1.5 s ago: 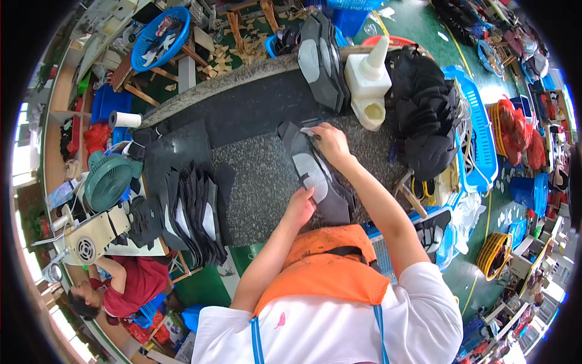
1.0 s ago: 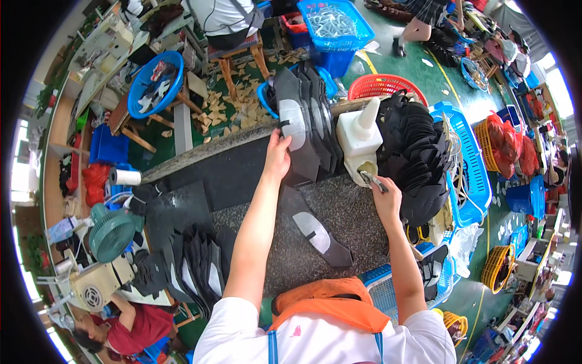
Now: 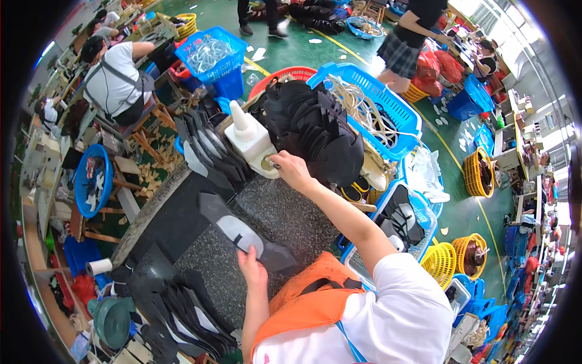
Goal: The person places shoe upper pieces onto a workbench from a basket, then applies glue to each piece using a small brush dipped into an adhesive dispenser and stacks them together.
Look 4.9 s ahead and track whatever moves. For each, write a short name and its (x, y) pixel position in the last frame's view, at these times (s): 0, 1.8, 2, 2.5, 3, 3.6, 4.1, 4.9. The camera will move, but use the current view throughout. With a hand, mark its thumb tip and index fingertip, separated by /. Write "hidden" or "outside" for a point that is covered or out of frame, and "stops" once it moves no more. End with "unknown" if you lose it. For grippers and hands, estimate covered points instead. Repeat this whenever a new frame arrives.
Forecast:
small glue brush: (275, 165) (284, 230) (245, 231) (290, 170) (285, 155) (267, 164) stops
black shoe upper with gray patch: (243, 235) (252, 245) (255, 246) (184, 186) (192, 168) stops
stack of black and gray shoe uppers: (189, 318) (189, 318) (189, 318) (189, 318) (189, 318) (191, 323) (202, 311) (228, 240)
left hand: (254, 248)/(248, 240) (270, 263)/(267, 249) (261, 257)/(259, 247) (197, 204)/(188, 191) (211, 223)/(208, 216) (184, 338)/(173, 342) (191, 332)/(190, 323) (272, 262)/(268, 244)
right hand: (281, 165)/(274, 160) (284, 234)/(280, 229) (247, 231)/(244, 227) (281, 170)/(282, 167) (280, 154)/(284, 149) (251, 196)/(251, 183) (213, 316)/(210, 298) (230, 270)/(227, 238)

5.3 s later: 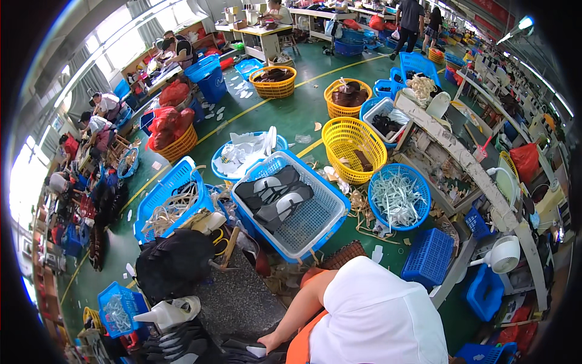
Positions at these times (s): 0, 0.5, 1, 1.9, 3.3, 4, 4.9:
black shoe upper with gray patch: hidden hidden hidden hidden outside (236, 334) (237, 339)
stack of black and gray shoe uppers: (244, 352) (246, 352) (249, 354) outside outside stops
right hand: (264, 359)/(250, 348) (267, 363)/(248, 353) (275, 355)/(257, 345) (269, 362)/(238, 353) (231, 340)/(208, 340) (244, 316)/(234, 314) (260, 304)/(262, 301)

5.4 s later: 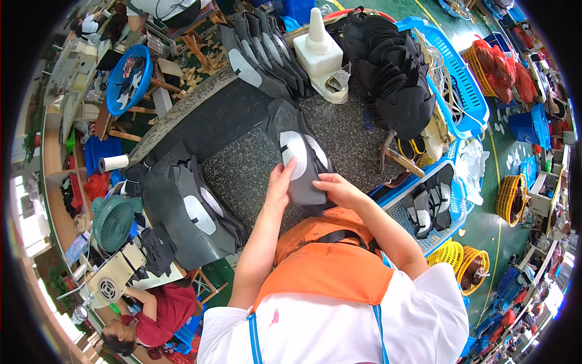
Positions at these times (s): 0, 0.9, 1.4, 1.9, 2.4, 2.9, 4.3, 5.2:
small glue brush: (337, 81) (337, 85) (339, 91) (311, 134) (339, 175) (327, 171) (341, 135) (335, 162)
black shoe upper with gray patch: (296, 155) (288, 163) (298, 164) (303, 164) (302, 164) (300, 165) (236, 73) (236, 73)
left hand: (292, 160)/(297, 161) (287, 173)/(294, 168) (298, 172)/(296, 166) (303, 170)/(306, 164) (304, 174)/(306, 169) (305, 182)/(304, 170) (303, 174)/(297, 172) (305, 174)/(303, 177)
right hand: (313, 184)/(308, 184) (335, 86)/(334, 76) (347, 100)/(336, 86) (314, 128)/(312, 127) (341, 174)/(333, 169) (332, 172)/(326, 168) (343, 133)/(340, 127) (338, 162)/(330, 157)

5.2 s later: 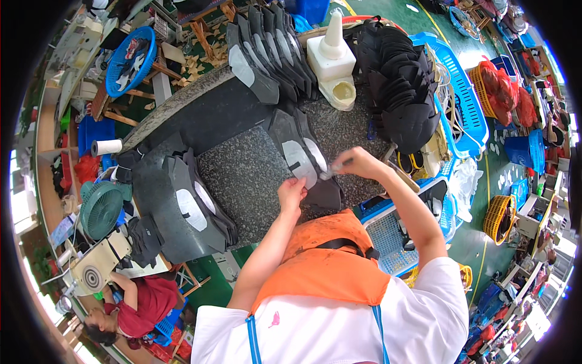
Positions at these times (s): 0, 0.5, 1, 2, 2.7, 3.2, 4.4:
small glue brush: (335, 169) (347, 181) (306, 117) (357, 175) (350, 112) (358, 99) (291, 172)
black shoe upper with gray patch: (301, 164) (303, 165) (304, 162) (234, 69) stops
black shoe upper with gray patch: hidden hidden hidden (310, 160) (308, 160) (290, 175) (290, 176)
left hand: (303, 178)/(300, 180) (302, 178)/(303, 180) (307, 177)/(310, 174) (256, 121)/(256, 123) (309, 163)/(317, 162) (298, 181)/(298, 172) (293, 187)/(296, 179)
right hand: (337, 170)/(330, 163) (347, 180)/(341, 176) (310, 125)/(306, 118) (353, 177)/(346, 168) (356, 118)/(352, 110) (354, 108)/(352, 101) (298, 171)/(293, 168)

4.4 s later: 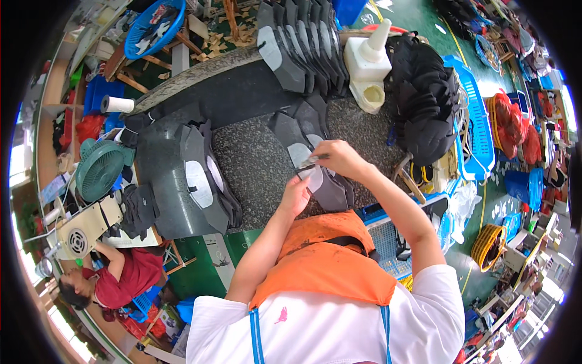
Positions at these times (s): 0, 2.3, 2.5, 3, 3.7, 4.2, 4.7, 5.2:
small glue brush: (312, 161) (345, 156) (368, 162) (356, 176) (341, 185) (371, 104) (330, 138) (341, 192)
black shoe upper with gray patch: (306, 166) (256, 46) (263, 54) stops
black shoe upper with gray patch: hidden (323, 154) (323, 154) (323, 158) (314, 149) (305, 146) (312, 160) (311, 160)
left hand: (308, 178)/(313, 170) (259, 58)/(259, 44) (259, 85)/(261, 82) (325, 168)/(325, 168) (299, 145)/(312, 149) (301, 167)/(295, 144) (309, 174)/(311, 167) (309, 174)/(312, 170)
right hand: (320, 162)/(315, 158) (337, 161)/(343, 159) (360, 165)/(366, 168) (352, 181)/(347, 177) (349, 193)/(335, 180) (375, 115)/(374, 104) (337, 136)/(335, 132) (345, 190)/(339, 184)

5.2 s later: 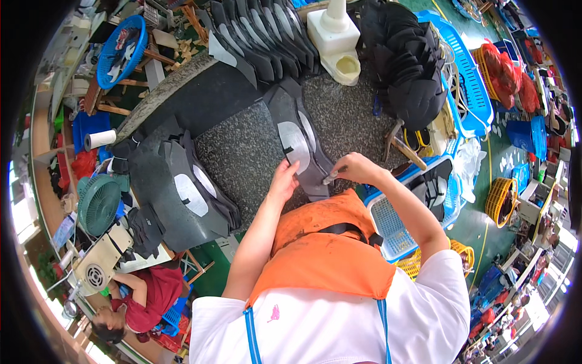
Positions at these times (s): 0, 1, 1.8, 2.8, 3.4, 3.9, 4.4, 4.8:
small glue brush: (333, 175) (349, 64) (327, 141) (314, 82) (351, 63) stops
black shoe upper with gray patch: (296, 147) (197, 74) (216, 57) (216, 57) hidden hidden hidden hidden
black shoe upper with gray patch: (309, 134) (309, 134) (301, 134) (303, 134) (193, 70) (208, 61) stops
stack of black and gray shoe uppers: (195, 190) (195, 190) (195, 190) (195, 190) (195, 190) (195, 190) (210, 181) (229, 169)
left hand: (297, 162)/(301, 157) (210, 99)/(199, 80) (296, 151)/(290, 143) (303, 150)/(300, 141) (196, 90)/(189, 78) (177, 140)/(156, 139) (194, 194)/(198, 188) (217, 178)/(231, 161)
right hand: (337, 171)/(329, 166) (351, 68)/(348, 60) (330, 143)/(329, 138) (322, 85)/(319, 82) (358, 63)/(370, 48) (294, 156)/(295, 151) (231, 208)/(236, 181) (258, 188)/(257, 157)

